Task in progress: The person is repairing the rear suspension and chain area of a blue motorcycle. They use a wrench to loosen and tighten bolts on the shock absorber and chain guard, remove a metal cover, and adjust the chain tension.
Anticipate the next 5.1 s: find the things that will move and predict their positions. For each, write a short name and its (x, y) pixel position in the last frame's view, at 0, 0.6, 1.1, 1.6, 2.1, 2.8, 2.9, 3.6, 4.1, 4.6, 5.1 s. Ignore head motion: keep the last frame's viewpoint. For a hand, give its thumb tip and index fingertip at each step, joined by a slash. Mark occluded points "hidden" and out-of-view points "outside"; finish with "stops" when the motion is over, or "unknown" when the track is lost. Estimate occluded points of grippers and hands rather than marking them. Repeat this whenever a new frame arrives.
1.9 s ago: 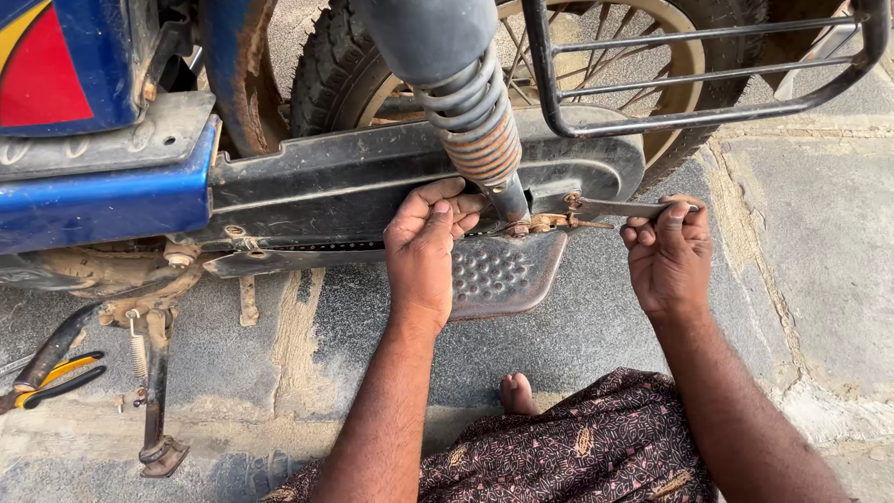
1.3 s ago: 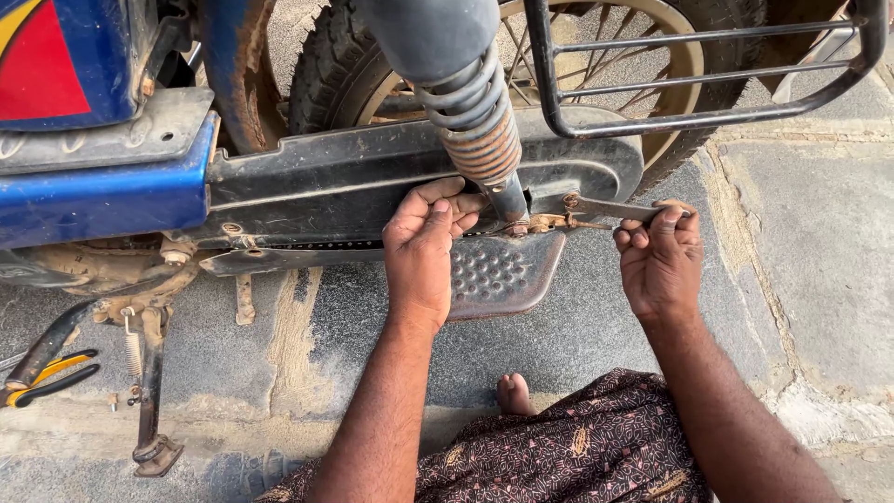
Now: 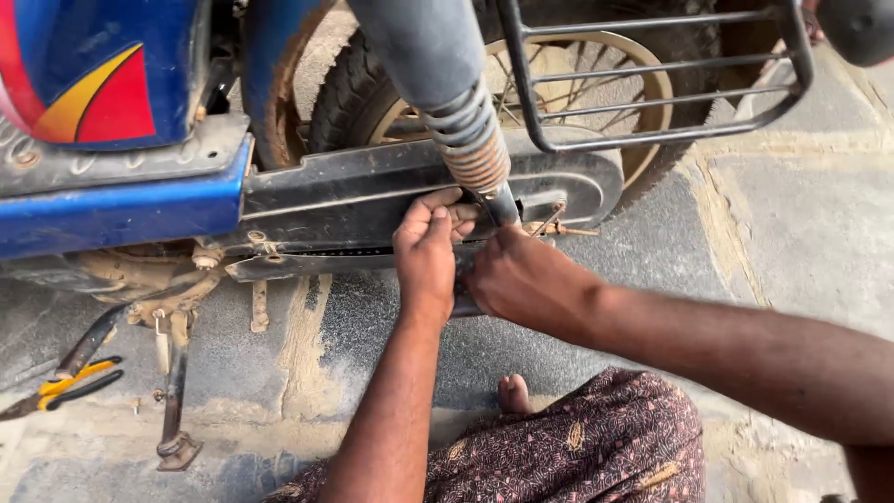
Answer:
flat steel wrench: (538, 229) (636, 221) (624, 215) (618, 214) (617, 215) (617, 216) (617, 217) (546, 231) (533, 275) (631, 228) (617, 224)
left hand: (443, 204)/(459, 191) (453, 203)/(469, 193) (456, 203)/(473, 192) (457, 204)/(473, 194) (456, 206)/(472, 195) (460, 209)/(474, 200) (464, 212)/(481, 204) (471, 228)/(487, 214) (463, 227)/(482, 214) (470, 223)/(487, 213) (472, 219)/(488, 212)
right hand: (511, 277)/(518, 274) (685, 218)/(678, 217) (670, 212)/(661, 209) (666, 212)/(657, 208) (665, 212)/(654, 210) (664, 211)/(655, 209) (663, 213)/(654, 211) (514, 273)/(509, 264) (533, 328)/(524, 327) (678, 226)/(670, 224) (662, 224)/(651, 221)

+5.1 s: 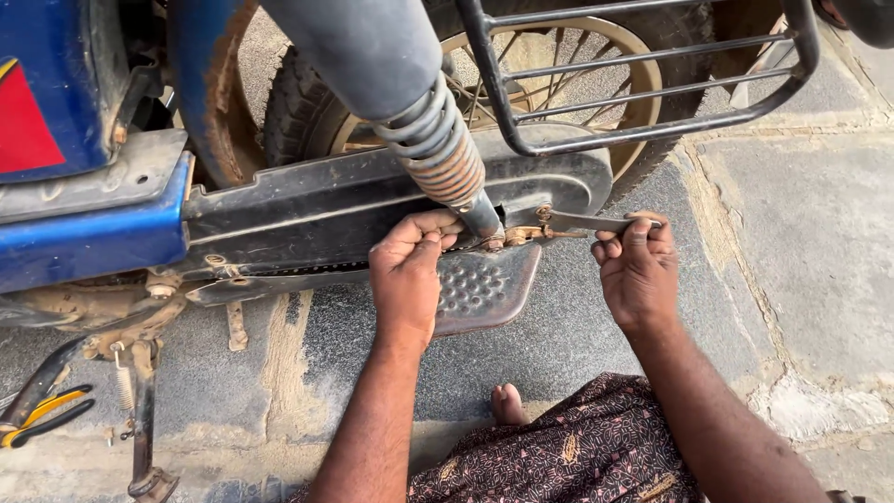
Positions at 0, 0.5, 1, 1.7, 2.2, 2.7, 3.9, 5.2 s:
flat steel wrench: (598, 222) (607, 220) (604, 221) (605, 220) (566, 247) (515, 281) (597, 227) (619, 236)
small rusty bolt: (543, 212) (543, 215) (545, 213) (543, 215) (537, 219) (529, 224) (541, 218) (537, 217)
right hand: (645, 221)/(634, 218) (655, 216)/(644, 212) (654, 217)/(643, 214) (652, 216)/(641, 212) (555, 235)/(531, 238) (539, 348)/(531, 337) (644, 224)/(635, 219) (667, 240)/(659, 234)

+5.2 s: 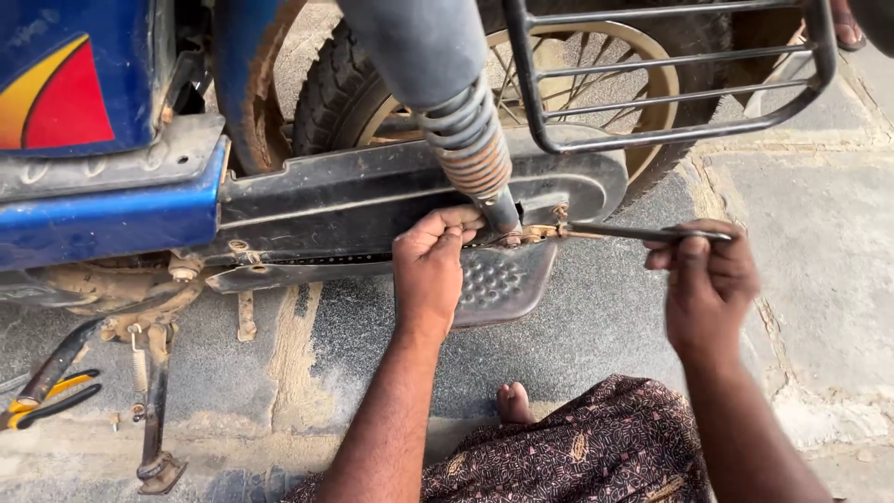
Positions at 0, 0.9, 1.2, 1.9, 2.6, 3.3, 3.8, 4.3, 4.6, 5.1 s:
flat steel wrench: (643, 233) (632, 220) (550, 233) (623, 297) (590, 296) (583, 263) (577, 239) (669, 247) (653, 246) (626, 243)
right hand: (691, 238)/(682, 232) (675, 215)/(671, 213) (515, 294)/(504, 283) (627, 223)/(603, 232) (571, 213)/(556, 231) (563, 210)/(562, 230) (563, 214)/(573, 232) (576, 243)/(577, 217) (556, 229)/(571, 258) (554, 225)/(572, 231)

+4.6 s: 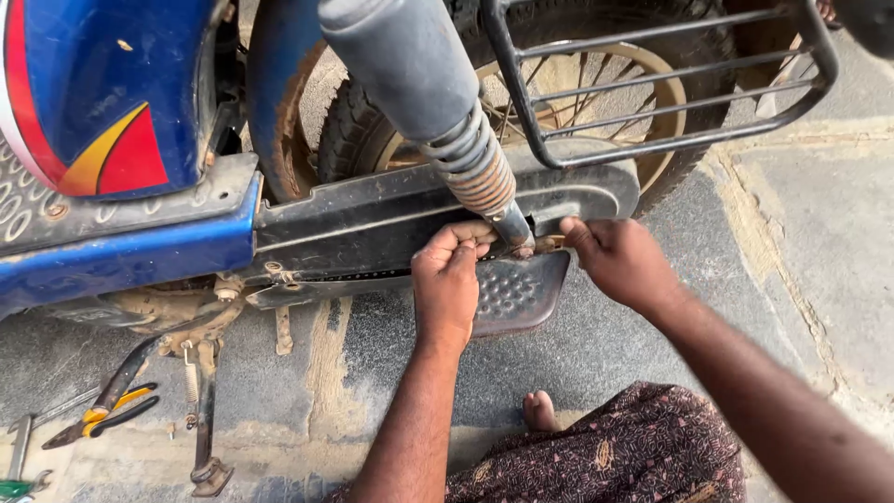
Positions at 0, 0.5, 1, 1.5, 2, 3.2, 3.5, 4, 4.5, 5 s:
flat steel wrench: (663, 244) (634, 243) (605, 243) (606, 247) (601, 240) hidden hidden hidden hidden hidden
small rusty bolt: hidden hidden (570, 220) (571, 220) (573, 221) (432, 415) (402, 424) (422, 389) (439, 361) (458, 360)
left hand: (473, 240)/(490, 232) (473, 237)/(490, 228) (474, 235)/(489, 227) (473, 236)/(490, 226) (475, 237)/(492, 225) (435, 417)/(443, 404) (426, 407)/(425, 399) (446, 378)/(435, 360) (440, 364)/(443, 360) (455, 358)/(464, 357)
right hand: (563, 233)/(582, 260) (561, 228)/(580, 234) (569, 220)/(588, 209) (571, 218)/(582, 212) (569, 225)/(584, 226) (447, 421)/(442, 405) (475, 355)/(476, 358) (477, 334)/(487, 325) (472, 349)/(466, 351) (465, 360)/(460, 356)

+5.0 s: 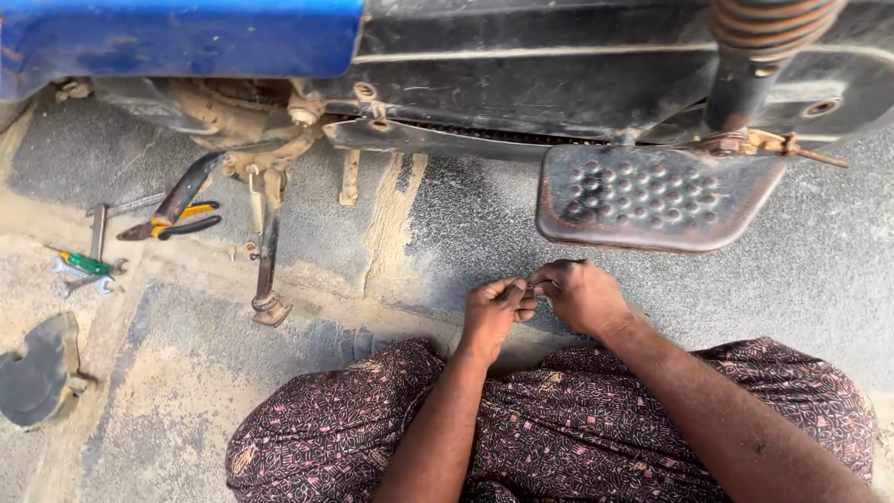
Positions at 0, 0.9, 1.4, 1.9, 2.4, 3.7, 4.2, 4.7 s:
small rusty bolt: hidden hidden hidden hidden hidden (618, 188) (608, 192) (574, 207)
left hand: (523, 283)/(531, 285) (535, 282)/(545, 287) (456, 253)/(459, 256) (270, 262)/(258, 274) (274, 265)/(274, 276) (598, 214)/(589, 211) (572, 212)/(570, 205) (549, 224)/(541, 209)
right hand: (538, 288)/(532, 283) (545, 291)/(543, 282) (543, 276)/(546, 244) (523, 297)/(520, 276) (540, 288)/(544, 267) (646, 266)/(670, 260) (642, 267)/(663, 259) (815, 166)/(790, 170)

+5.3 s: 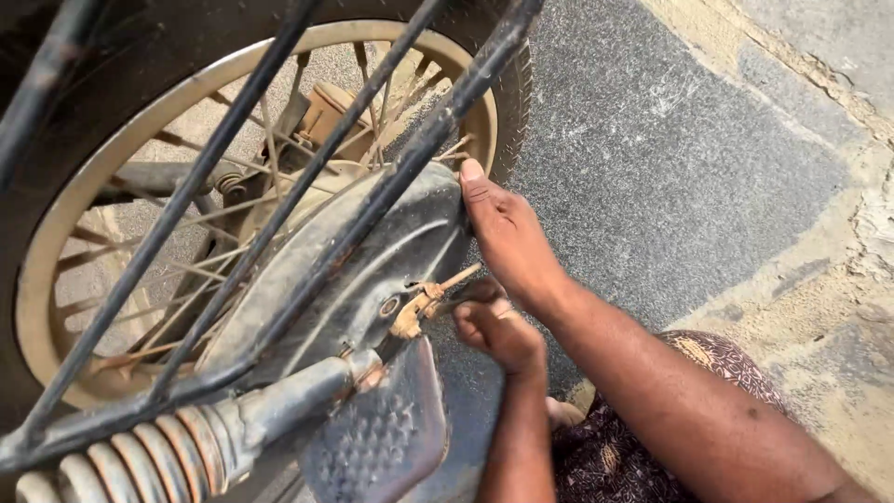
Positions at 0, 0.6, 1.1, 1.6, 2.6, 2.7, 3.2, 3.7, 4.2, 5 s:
flat steel wrench: (472, 292) (482, 305) (455, 377) (446, 441) (499, 435) (499, 434) (475, 431) (458, 477) (348, 440) hidden
small rusty bolt: (432, 309) (423, 314) (429, 300) (425, 298) (434, 299) (442, 295) (449, 390) (455, 466) hidden hidden
left hand: (481, 304)/(501, 312) (440, 313)/(471, 293) (431, 357)/(455, 337) (447, 442)/(453, 431) (508, 439)/(502, 432) (508, 438)/(505, 431) (490, 435)/(487, 430) (452, 462)/(466, 457) (352, 438)/(359, 439) (329, 465)/(337, 475)
right hand: (470, 173)/(446, 200) (570, 121)/(550, 137) (436, 305)/(450, 333) (428, 296)/(433, 322) (430, 304)/(435, 333) (433, 300)/(432, 325) (459, 359)/(444, 349) (461, 472)/(447, 473) (468, 395)/(470, 358) (328, 495)/(326, 490)

